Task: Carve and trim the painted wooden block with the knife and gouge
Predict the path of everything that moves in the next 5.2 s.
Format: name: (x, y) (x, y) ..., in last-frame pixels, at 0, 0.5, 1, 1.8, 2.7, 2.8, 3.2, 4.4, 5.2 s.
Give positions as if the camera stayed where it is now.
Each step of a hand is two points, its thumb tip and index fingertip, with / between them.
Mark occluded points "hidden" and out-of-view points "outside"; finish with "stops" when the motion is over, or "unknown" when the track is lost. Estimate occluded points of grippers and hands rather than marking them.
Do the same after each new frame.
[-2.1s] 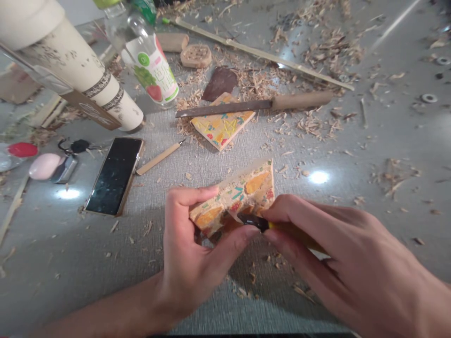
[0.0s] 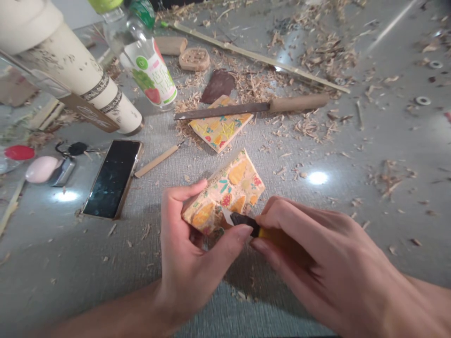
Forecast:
pineapple-painted wooden block: (225, 197) (227, 199) (230, 204) (229, 206) (229, 207) (229, 207) (229, 209) (223, 199) (219, 207)
yellow and black utility knife: (269, 234) (273, 234) (282, 224) (291, 195) (290, 192) (290, 192) (295, 175) (290, 206) (269, 218)
left hand: (251, 224)/(208, 191) (246, 233)/(215, 193) (249, 232)/(216, 197) (215, 200)/(198, 187) (224, 211)/(200, 185) (227, 211)/(199, 184) (234, 212)/(206, 174) (229, 193)/(224, 177) (241, 221)/(215, 176)
right hand: (259, 228)/(271, 252) (261, 234)/(268, 255) (272, 222)/(282, 238) (270, 166)/(272, 191) (252, 191)/(265, 187) (252, 192)/(265, 185) (268, 180)/(279, 188) (261, 215)/(275, 221) (257, 222)/(268, 229)

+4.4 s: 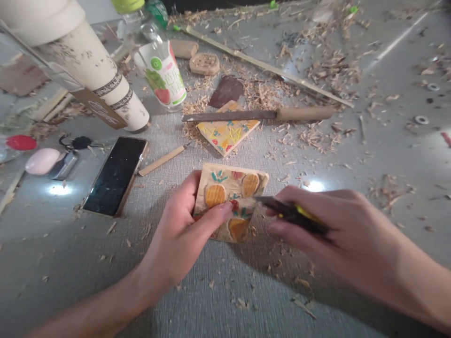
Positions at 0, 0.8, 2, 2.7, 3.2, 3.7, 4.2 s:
pineapple-painted wooden block: (230, 203) (223, 211) (224, 211) (223, 213) (220, 208) (220, 211) (222, 213)
yellow and black utility knife: (296, 214) (274, 224) (269, 227) (265, 232) (262, 224) (266, 228) (271, 229)
left hand: (236, 197)/(230, 180) (245, 226)/(221, 179) (254, 230)/(219, 185) (248, 224)/(220, 202) (240, 219)/(216, 200) (244, 223)/(217, 198) (250, 225)/(218, 196)
right hand: (267, 222)/(279, 228) (262, 228)/(272, 236) (260, 229)/(260, 229) (261, 231)/(264, 242) (258, 225)/(262, 231) (261, 228)/(257, 230) (263, 229)/(271, 242)

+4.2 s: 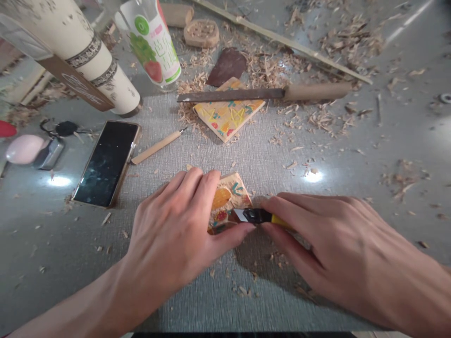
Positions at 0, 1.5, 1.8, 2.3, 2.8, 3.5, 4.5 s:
left hand: (254, 215)/(219, 185) (260, 225)/(218, 183) (259, 223)/(219, 181) (258, 224)/(223, 186) (253, 216)/(226, 199) (250, 209)/(220, 193) (241, 215)/(214, 188)
right hand: (268, 218)/(275, 232) (266, 222)/(261, 226) (265, 224)/(265, 230) (264, 224)/(266, 232) (266, 226)/(268, 230) (265, 219)/(264, 220) (263, 215)/(256, 212)

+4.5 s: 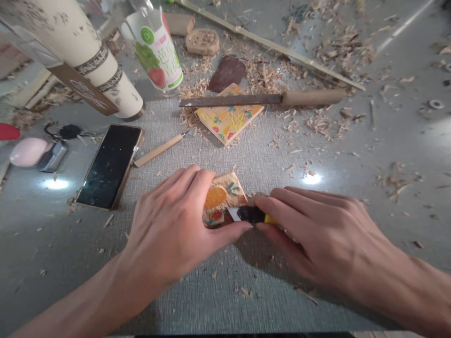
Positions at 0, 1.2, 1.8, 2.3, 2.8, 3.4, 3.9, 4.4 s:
pineapple-painted wooden block: (219, 201) (227, 209) (223, 204) (220, 204) (219, 205) (217, 199) (223, 194) (230, 198)
yellow and black utility knife: (269, 218) (272, 228) (268, 227) (266, 224) (287, 205) (282, 214) (289, 215) (290, 220)
left hand: (242, 216)/(216, 190) (253, 224)/(220, 210) (241, 221)/(217, 203) (235, 219)/(215, 201) (218, 200)/(214, 197) (219, 200)/(215, 184) (212, 192)/(217, 179) (216, 204)/(224, 168)
right hand: (264, 216)/(257, 214) (265, 229)/(272, 240) (267, 225)/(261, 221) (262, 219)/(256, 215) (280, 204)/(270, 203) (276, 215)/(265, 212) (280, 217)/(271, 216) (283, 224)/(270, 207)

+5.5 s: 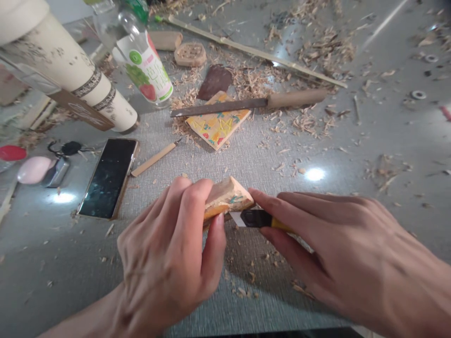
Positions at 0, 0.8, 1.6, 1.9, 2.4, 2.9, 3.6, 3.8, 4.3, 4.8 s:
pineapple-painted wooden block: (224, 202) (217, 197) (216, 197) (217, 198) (215, 200) (216, 199) (215, 202) (215, 207) stops
yellow and black utility knife: (277, 223) (266, 217) (267, 214) (265, 212) (269, 211) (269, 210) (273, 209) (274, 206) stops
left hand: (211, 211)/(215, 186) (199, 207)/(206, 182) (203, 203)/(209, 174) (204, 202)/(208, 167) (199, 200)/(208, 155) (204, 205)/(214, 160) (202, 199)/(202, 153) (207, 192)/(201, 154) (211, 192)/(205, 158) (205, 199)/(204, 157)
right hand: (267, 222)/(250, 198) (260, 215)/(251, 197) (260, 211)/(254, 202) (259, 208)/(249, 197) (264, 209)/(252, 190) (262, 210)/(251, 186) (263, 210)/(251, 191) (265, 208)/(254, 192) (264, 206)/(254, 186) (264, 208)/(252, 186)

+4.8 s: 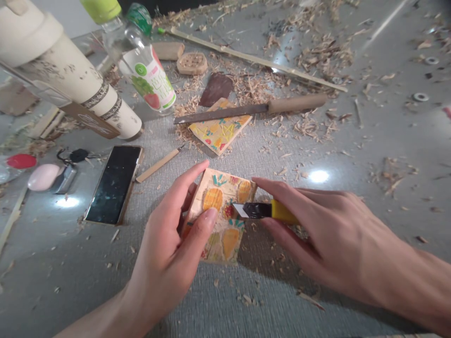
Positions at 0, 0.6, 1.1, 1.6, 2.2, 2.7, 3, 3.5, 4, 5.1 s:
pineapple-painted wooden block: (220, 215) (223, 209) (224, 207) (226, 207) (223, 208) (223, 209) (223, 209) (222, 213) (220, 215) (228, 216)
yellow and black utility knife: (278, 211) (282, 215) (282, 217) (280, 216) (281, 217) (279, 217) (278, 217) (275, 216) (277, 214) (281, 221)
left hand: (208, 205)/(207, 164) (204, 220)/(224, 168) (204, 221)/(229, 170) (208, 223)/(230, 175) (202, 217)/(219, 173) (204, 219)/(223, 176) (202, 219)/(224, 176) (204, 216)/(222, 176) (204, 216)/(225, 174) (208, 224)/(228, 183)
right hand: (267, 214)/(255, 191) (272, 217)/(256, 193) (273, 218)/(256, 194) (274, 214)/(252, 187) (275, 217)/(254, 194) (269, 219)/(253, 197) (269, 219)/(253, 197) (267, 216)/(255, 201) (267, 215)/(255, 204) (272, 224)/(274, 227)

